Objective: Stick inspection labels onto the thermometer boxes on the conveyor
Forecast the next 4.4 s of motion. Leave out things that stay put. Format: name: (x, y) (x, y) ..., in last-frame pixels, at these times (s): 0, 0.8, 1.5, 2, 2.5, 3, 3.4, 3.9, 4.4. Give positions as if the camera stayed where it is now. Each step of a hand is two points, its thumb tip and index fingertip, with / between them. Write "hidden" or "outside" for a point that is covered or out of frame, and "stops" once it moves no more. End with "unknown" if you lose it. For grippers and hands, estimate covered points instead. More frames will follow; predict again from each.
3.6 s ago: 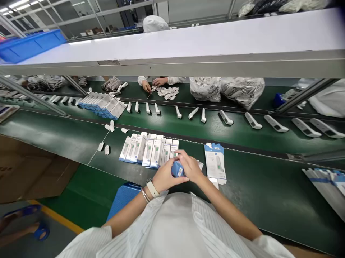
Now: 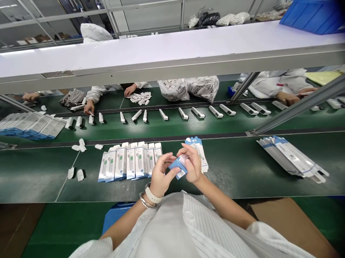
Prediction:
white and blue thermometer box: (180, 166) (167, 168) (99, 168) stops
white and blue thermometer box: (199, 153) (199, 153) (195, 155) (198, 152) (182, 151) (179, 152) (184, 159) (182, 164) (183, 164)
left hand: (177, 168)/(176, 157) (176, 178)/(169, 157) (101, 180)/(97, 183) (119, 155)/(109, 151) (189, 171)/(181, 147) (177, 165)/(175, 155) (181, 175)/(173, 155) (181, 162)/(184, 151) (182, 173)/(184, 164)
right hand: (185, 160)/(182, 144) (173, 153)/(171, 140) (196, 162)/(204, 157) (207, 152)/(208, 154) (185, 168)/(182, 151) (182, 155)/(178, 146) (183, 157)/(186, 150) (188, 157)/(190, 144) (189, 158)/(186, 143)

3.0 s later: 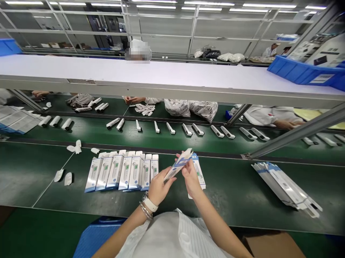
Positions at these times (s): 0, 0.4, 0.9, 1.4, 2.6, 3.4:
white and blue thermometer box: (178, 166) (183, 174) (181, 178) (182, 178) (121, 160) (145, 173)
left hand: (175, 179)/(174, 168) (178, 190)/(172, 168) (180, 176)/(183, 166) (180, 187)/(183, 178) (110, 178)/(104, 174) unknown
right hand: (182, 169)/(179, 159) (183, 171)/(186, 165) (188, 172)/(190, 159) (188, 173)/(186, 158) (189, 162)/(195, 155) (198, 174)/(200, 174)

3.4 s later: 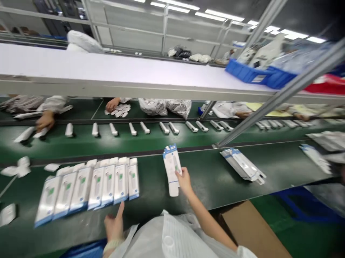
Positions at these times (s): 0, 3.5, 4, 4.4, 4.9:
white and blue thermometer box: (172, 168) (144, 190) (150, 184) (148, 184) (82, 190)
right hand: (176, 172)/(179, 171) (151, 174)/(148, 171) (155, 169)/(149, 169) (155, 169)/(148, 169) (167, 167)/(175, 161)

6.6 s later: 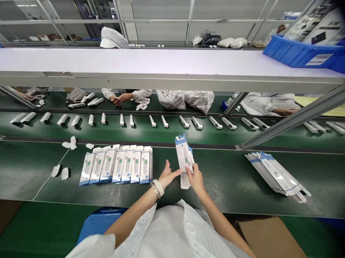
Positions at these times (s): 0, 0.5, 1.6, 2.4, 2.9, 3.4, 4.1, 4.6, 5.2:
white and blue thermometer box: (184, 154) (185, 174) (176, 181) (176, 183) (172, 182) (151, 179) (98, 167) (102, 166) (102, 166)
white and blue thermometer box: (186, 179) (186, 179) (186, 179) (186, 179) (186, 179) (186, 179) (183, 162) (164, 158) (175, 158)
left hand: (180, 169)/(172, 161) (180, 199)/(180, 169) (174, 174)/(179, 163) (177, 187)/(180, 181) (177, 179)/(179, 171) (168, 188)/(166, 165) (99, 179)/(89, 179) (174, 176)/(167, 152) (171, 172)/(168, 157)
right hand: (187, 167)/(188, 168) (184, 195)/(176, 162) (179, 173)/(184, 164) (188, 176)/(197, 161) (185, 172)/(194, 156) (176, 162)/(176, 148) (190, 168)/(194, 166) (171, 186)/(170, 166) (183, 161)/(180, 150)

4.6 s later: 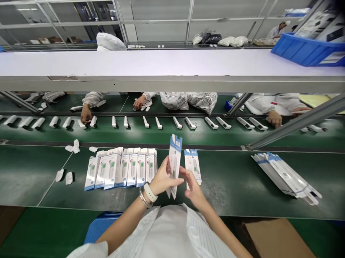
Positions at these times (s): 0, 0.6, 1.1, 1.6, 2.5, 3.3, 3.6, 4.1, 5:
white and blue thermometer box: (174, 162) (187, 162) (190, 175) (194, 181) (194, 184) (116, 172) stops
white and blue thermometer box: (193, 166) (193, 166) (193, 166) (193, 166) (193, 166) (192, 166) (192, 164) (184, 172) (186, 174)
left hand: (184, 180)/(174, 156) (180, 176)/(176, 160) (179, 173)/(185, 164) (188, 180)/(188, 166) (190, 180)/(192, 175) (122, 185)/(111, 191) (159, 177)/(152, 169) (186, 199)/(178, 164) (175, 178)/(178, 164)
right hand: (183, 192)/(179, 169) (194, 165)/(189, 153) (187, 173)/(191, 164) (195, 174)/(202, 160) (201, 172)/(199, 158) (190, 173)/(200, 167) (194, 166)/(195, 166) (182, 198)/(180, 161) (188, 169)/(187, 164)

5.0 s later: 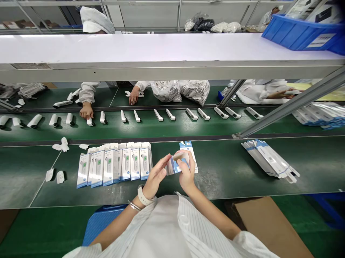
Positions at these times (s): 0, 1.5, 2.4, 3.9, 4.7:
white and blue thermometer box: (177, 164) (175, 168) (120, 166) stops
white and blue thermometer box: (188, 150) (188, 150) (186, 158) (176, 161) (178, 167)
left hand: (166, 169)/(170, 156) (176, 168)/(177, 161) (121, 185)/(116, 190) (176, 175)/(167, 154) (174, 170)/(176, 159)
right hand: (179, 160)/(179, 155) (184, 158)/(179, 145) (185, 165)/(195, 158) (176, 158)/(178, 154) (180, 162)/(183, 150)

